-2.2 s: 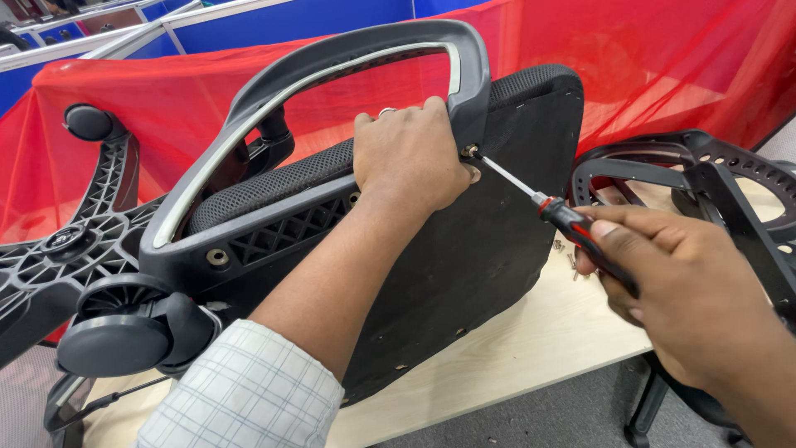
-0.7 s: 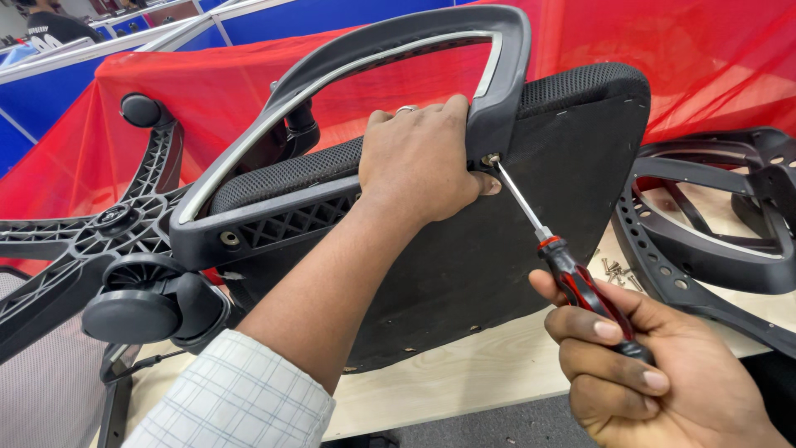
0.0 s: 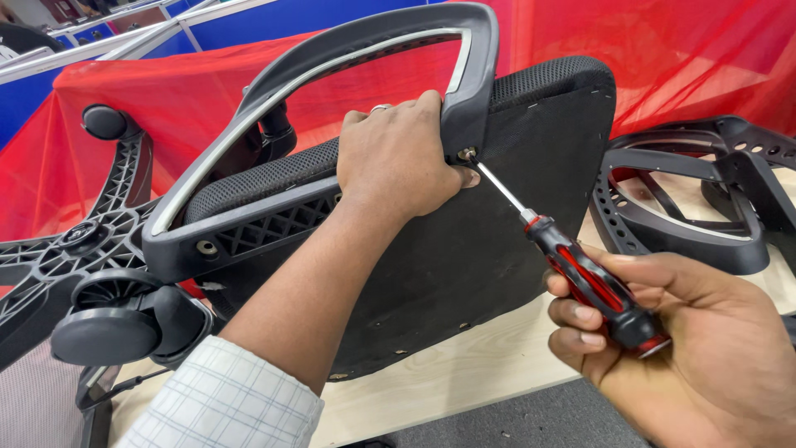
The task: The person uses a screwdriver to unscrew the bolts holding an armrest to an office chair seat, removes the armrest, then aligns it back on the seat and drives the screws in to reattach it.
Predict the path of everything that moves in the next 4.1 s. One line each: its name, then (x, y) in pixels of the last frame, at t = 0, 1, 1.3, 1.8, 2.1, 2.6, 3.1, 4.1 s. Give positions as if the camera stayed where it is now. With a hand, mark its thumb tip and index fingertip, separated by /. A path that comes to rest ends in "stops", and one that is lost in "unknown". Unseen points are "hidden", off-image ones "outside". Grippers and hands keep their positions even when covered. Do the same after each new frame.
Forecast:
red and black screwdriver: (556, 244) (516, 267) (505, 271) (509, 265) (543, 241) (563, 241) (545, 244) (537, 253)
left hand: (473, 183)/(428, 132) (457, 168)/(430, 128) (457, 170)/(427, 131) (459, 171)/(427, 132) (472, 179)/(429, 131) stops
right hand: (626, 262)/(576, 272) (548, 286)/(496, 293) (533, 287)/(482, 301) (532, 276)/(482, 297) (579, 279)/(550, 283) (624, 247)/(547, 258) (599, 261)/(564, 276) (585, 271)/(545, 307)

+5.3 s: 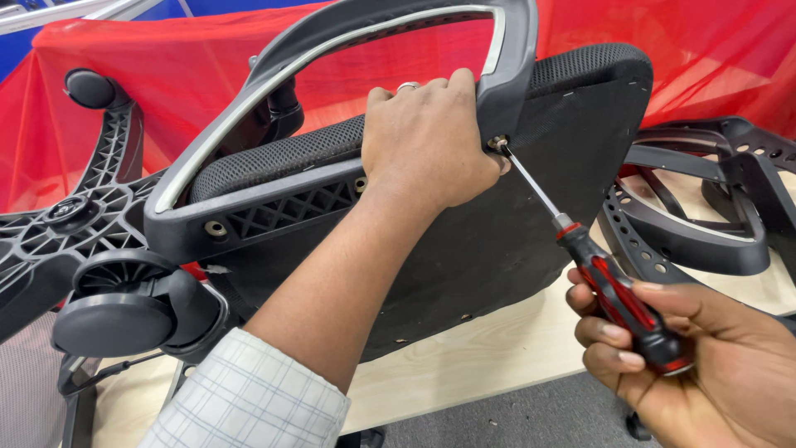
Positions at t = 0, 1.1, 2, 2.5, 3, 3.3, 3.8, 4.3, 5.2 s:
red and black screwdriver: (582, 248) (569, 241) (564, 237) (586, 237) (583, 235) (570, 243) (567, 243) (576, 225) (576, 233)
right hand: (649, 288)/(589, 282) (618, 284)/(551, 288) (611, 278)/(580, 300) (655, 254)/(572, 272) (652, 245)/(600, 271) (617, 271)/(564, 279) (611, 256)/(582, 277) (614, 258)/(605, 261) (606, 262)/(598, 273)

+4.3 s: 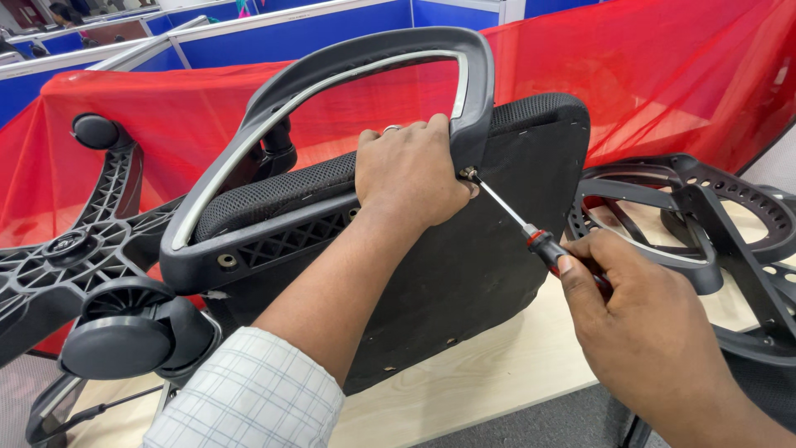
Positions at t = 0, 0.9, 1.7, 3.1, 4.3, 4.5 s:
red and black screwdriver: (545, 246) (546, 253) (549, 248) (526, 170) (523, 160) (522, 199)
left hand: (472, 187)/(437, 149) (472, 187)/(440, 149) (469, 185)/(438, 150) (464, 197)/(436, 146) (455, 188)/(439, 141) (455, 188)/(443, 141)
right hand: (577, 273)/(572, 277) (572, 278)/(567, 289) (603, 255)/(570, 264) (492, 170)/(486, 182) (486, 165)/(486, 171) (501, 215)/(494, 209)

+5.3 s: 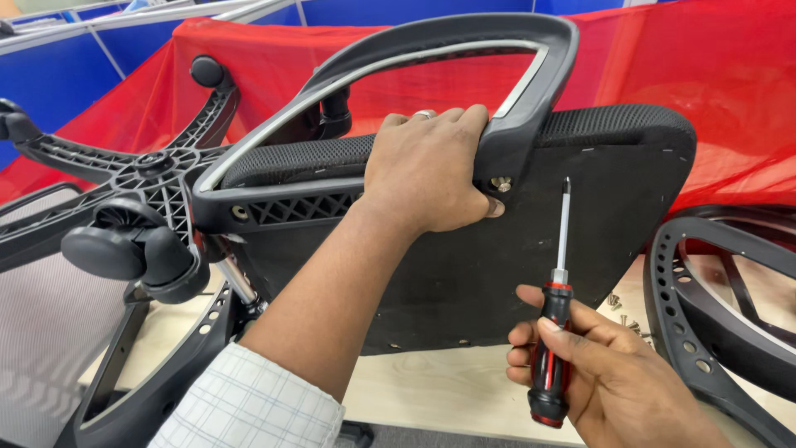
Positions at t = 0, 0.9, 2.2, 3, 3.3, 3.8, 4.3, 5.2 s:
red and black screwdriver: (557, 300) (566, 313) (524, 287) (547, 294) (559, 279) (584, 276) (561, 280) (582, 269)
metal bolt: (504, 185) (504, 185) (503, 173) (499, 171) (493, 171) (499, 171) stops
left hand: (496, 211)/(475, 135) (496, 195)/(474, 119) (491, 181)/(469, 136) (483, 180)/(471, 126) (487, 181)/(471, 128) (497, 180)/(475, 122) (490, 181)/(470, 130) (502, 178)/(477, 117)
right hand: (551, 318)/(526, 300) (580, 349)/(564, 352) (539, 312)/(510, 306) (593, 341)/(534, 338) (597, 311)/(559, 342) (668, 303)/(598, 326) (590, 321)/(589, 345) (632, 303)/(609, 285)

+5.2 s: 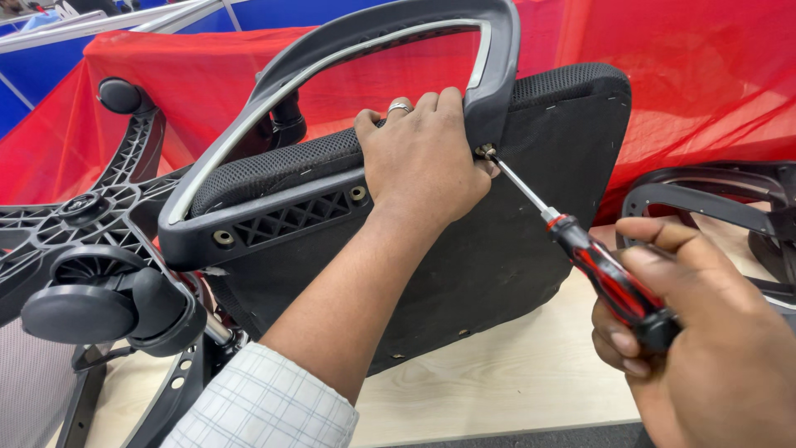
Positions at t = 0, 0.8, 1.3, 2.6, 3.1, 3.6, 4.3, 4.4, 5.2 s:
red and black screwdriver: (575, 239) (571, 233) (577, 236) (570, 246) (557, 255) (554, 276) (542, 145) (542, 145) (542, 132)
left hand: (481, 165)/(449, 108) (481, 161)/(445, 113) (482, 163)/(445, 112) (478, 169)/(449, 112) (483, 173)/(447, 112) (489, 181)/(447, 120) (459, 173)/(449, 121) (458, 176)/(448, 122) (465, 185)/(446, 125)
right hand: (627, 261)/(601, 249) (616, 245)/(607, 282) (623, 232)/(598, 264) (608, 273)/(612, 310) (621, 281)/(563, 300) (547, 308)/(551, 299) (505, 152)/(495, 164) (503, 148)/(498, 159) (484, 151)/(497, 156)

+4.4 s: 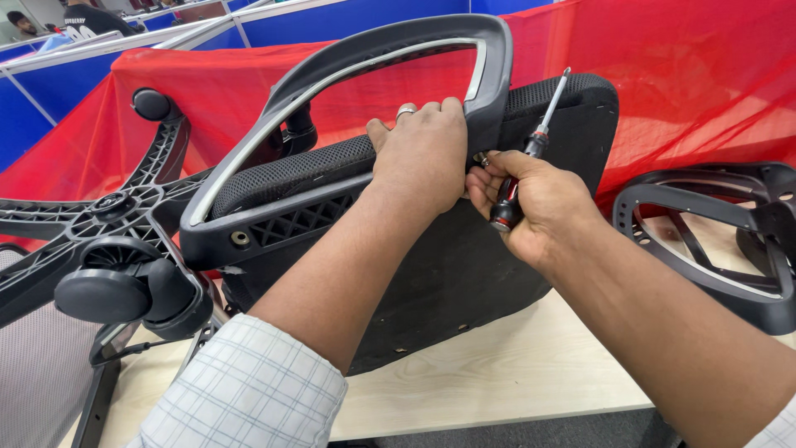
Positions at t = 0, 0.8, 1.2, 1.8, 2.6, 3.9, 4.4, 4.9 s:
red and black screwdriver: (534, 148) (532, 136) (535, 146) (535, 152) (537, 146) (521, 135) (538, 187) (553, 218)
metal bolt: (483, 158) (479, 158) (482, 154) (485, 159) (485, 156) (474, 166) (494, 178) (510, 208)
left hand: (456, 178)/(446, 128) (462, 186)/(445, 131) (456, 177)/(446, 129) (465, 182)/(447, 129) (471, 187)/(448, 130) (473, 195)/(446, 124) (471, 192)/(446, 126) (466, 192)/(445, 104)
right hand: (497, 152)/(493, 161) (480, 154)/(491, 159) (494, 148)/(493, 155) (498, 149)/(497, 163) (492, 151)/(491, 159) (477, 172)/(482, 169) (502, 179)/(501, 184) (517, 208)/(518, 209)

